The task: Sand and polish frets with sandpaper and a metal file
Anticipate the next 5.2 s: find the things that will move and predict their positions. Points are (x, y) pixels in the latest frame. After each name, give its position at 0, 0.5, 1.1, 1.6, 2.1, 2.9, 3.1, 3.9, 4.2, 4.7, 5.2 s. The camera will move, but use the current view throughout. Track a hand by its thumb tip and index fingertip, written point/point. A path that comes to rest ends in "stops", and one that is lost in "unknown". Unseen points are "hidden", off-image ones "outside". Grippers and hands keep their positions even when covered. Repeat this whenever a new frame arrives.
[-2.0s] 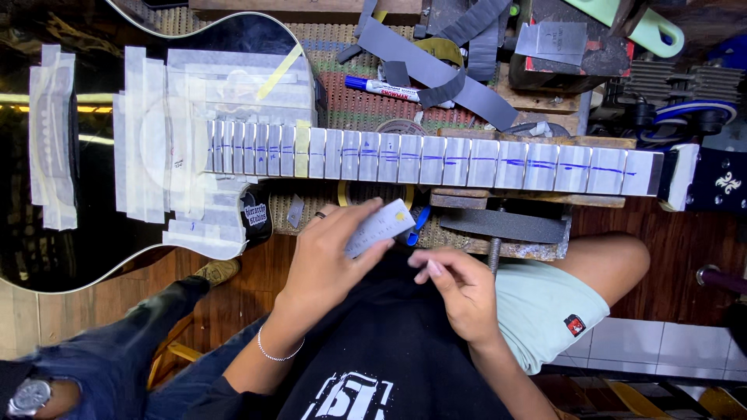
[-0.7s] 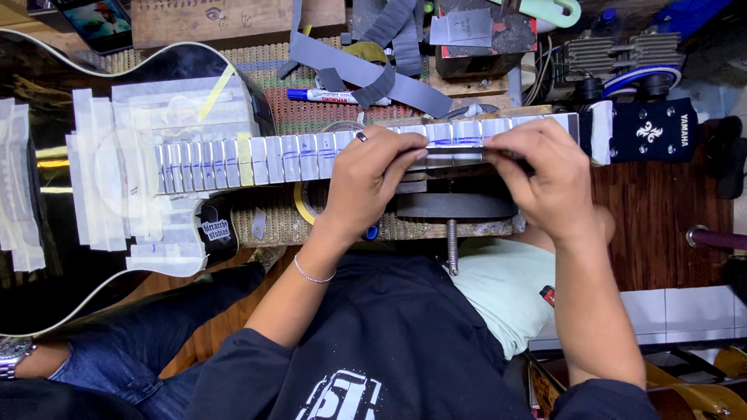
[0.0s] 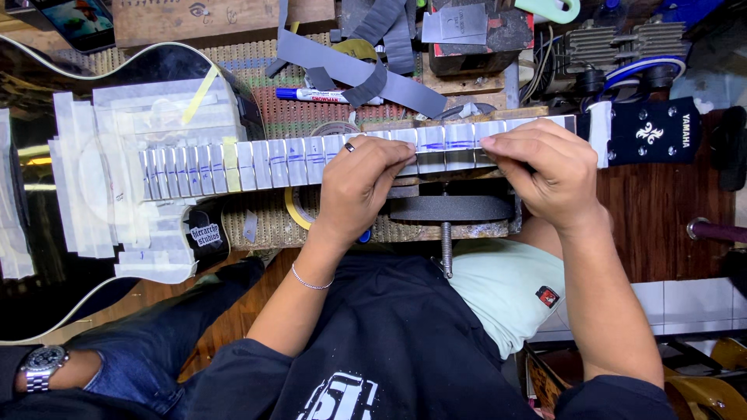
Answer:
left hand: (408, 156)/(415, 158) (408, 156)/(415, 158) (407, 161)/(416, 160) (406, 163)/(415, 163) (407, 156)/(414, 152) (399, 151)/(407, 150) (397, 150)/(409, 148) (399, 150)/(407, 146) stops
right hand: (488, 145)/(486, 149) (486, 143)/(484, 147) (487, 149)/(488, 151) (487, 149)/(488, 153) (489, 140)/(489, 144) (489, 139)/(492, 137) (489, 139)/(492, 137) (489, 139)/(493, 139) (490, 137)/(492, 135) stops

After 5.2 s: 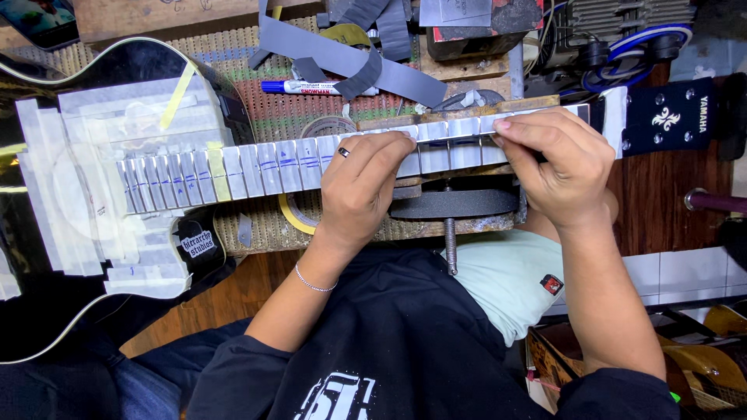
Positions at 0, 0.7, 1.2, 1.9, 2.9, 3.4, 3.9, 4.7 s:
flat metal fret rocker: (454, 139) (453, 139) (455, 136) (455, 132) (455, 126) (453, 116) (455, 119) (454, 126)
left hand: (398, 149)/(410, 144) (398, 147)/(408, 141) (398, 144)/(408, 139) (394, 141)/(409, 136) (399, 138)/(409, 130) (398, 130)/(408, 124) (397, 129)/(409, 126) (396, 134)/(408, 132)
right hand: (497, 128)/(502, 130) (497, 129)/(503, 129) (496, 126)/(502, 129) (498, 120)/(501, 121) (498, 117)/(501, 118) (498, 104)/(503, 105) (498, 110)/(503, 113) (497, 117)/(502, 120)

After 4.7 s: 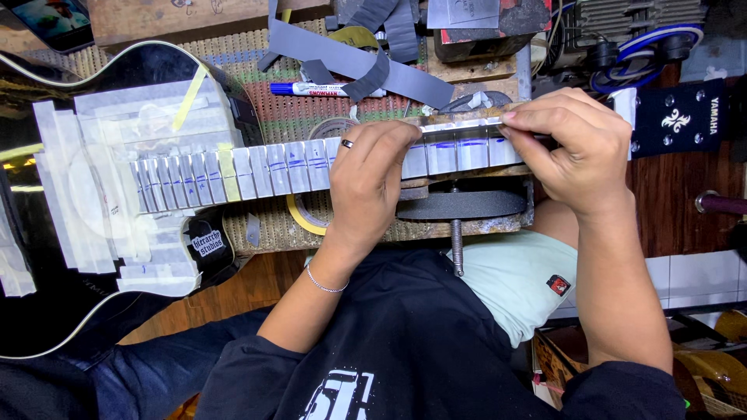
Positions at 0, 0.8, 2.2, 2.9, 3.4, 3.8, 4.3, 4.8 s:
flat metal fret rocker: (461, 128) (461, 128) (463, 133) (462, 134) (462, 133) (463, 140) (463, 139) (433, 222)
left hand: (403, 137)/(416, 134) (404, 138)/(417, 132) (403, 144)/(415, 139) (406, 142)/(418, 137) (407, 143)/(417, 137) (401, 148)/(418, 143) (403, 146)/(418, 141) (397, 233)/(404, 229)
right hand: (504, 120)/(510, 123) (504, 120)/(512, 123) (505, 123)/(510, 128) (503, 123)/(511, 128) (502, 125)/(511, 130) (503, 127)/(512, 132) (504, 128)/(515, 133) (469, 217)/(468, 215)

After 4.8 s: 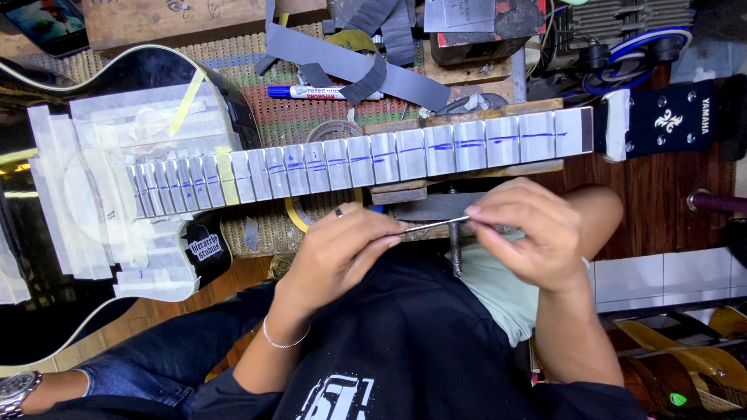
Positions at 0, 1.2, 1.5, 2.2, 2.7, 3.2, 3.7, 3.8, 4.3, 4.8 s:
flat metal fret rocker: (433, 224) (312, 218) stops
gray sandpaper strip with yellow backing: (441, 207) (441, 207) (441, 207) (458, 213) (467, 266) (522, 293) (533, 292) (544, 314) (530, 321) (526, 344)
small metal fret file: hidden hidden hidden hidden hidden hidden hidden hidden (487, 281) (496, 301)
left hand: (398, 236)/(405, 231) (282, 226)/(276, 209) (290, 232)/(287, 222) (404, 221)/(406, 199) (432, 273)/(441, 249) (463, 281)/(481, 270) (463, 269)/(462, 249) (465, 279)/(463, 258) (474, 302)/(468, 276) (471, 318)/(473, 290)
right hand: (469, 219)/(468, 217) (503, 225)/(522, 190) (487, 222)/(510, 188) (439, 271)/(444, 246) (430, 299)/(439, 255) (470, 297)/(498, 260) (480, 278)/(497, 263) (462, 286)/(494, 270) (467, 297)/(499, 276) (510, 293)/(481, 289)

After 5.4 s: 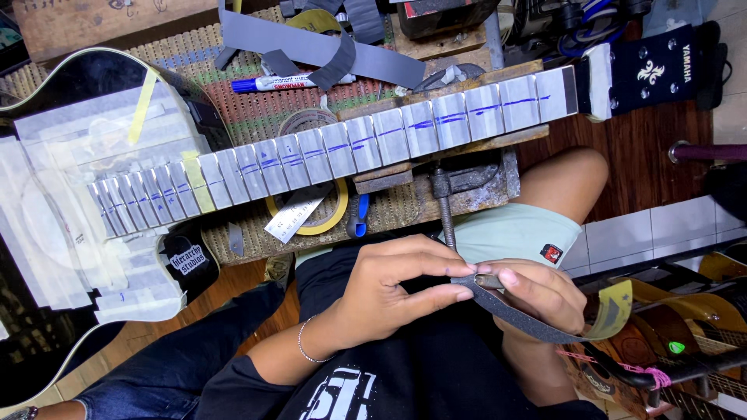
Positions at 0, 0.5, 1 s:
small metal fret file: (490, 280) (494, 271) (482, 258)
left hand: (468, 297)/(471, 273) (467, 286)/(469, 258) (466, 281)/(466, 232)
right hand: (495, 289)/(504, 272) (491, 284)/(503, 249) (486, 278)/(484, 258)

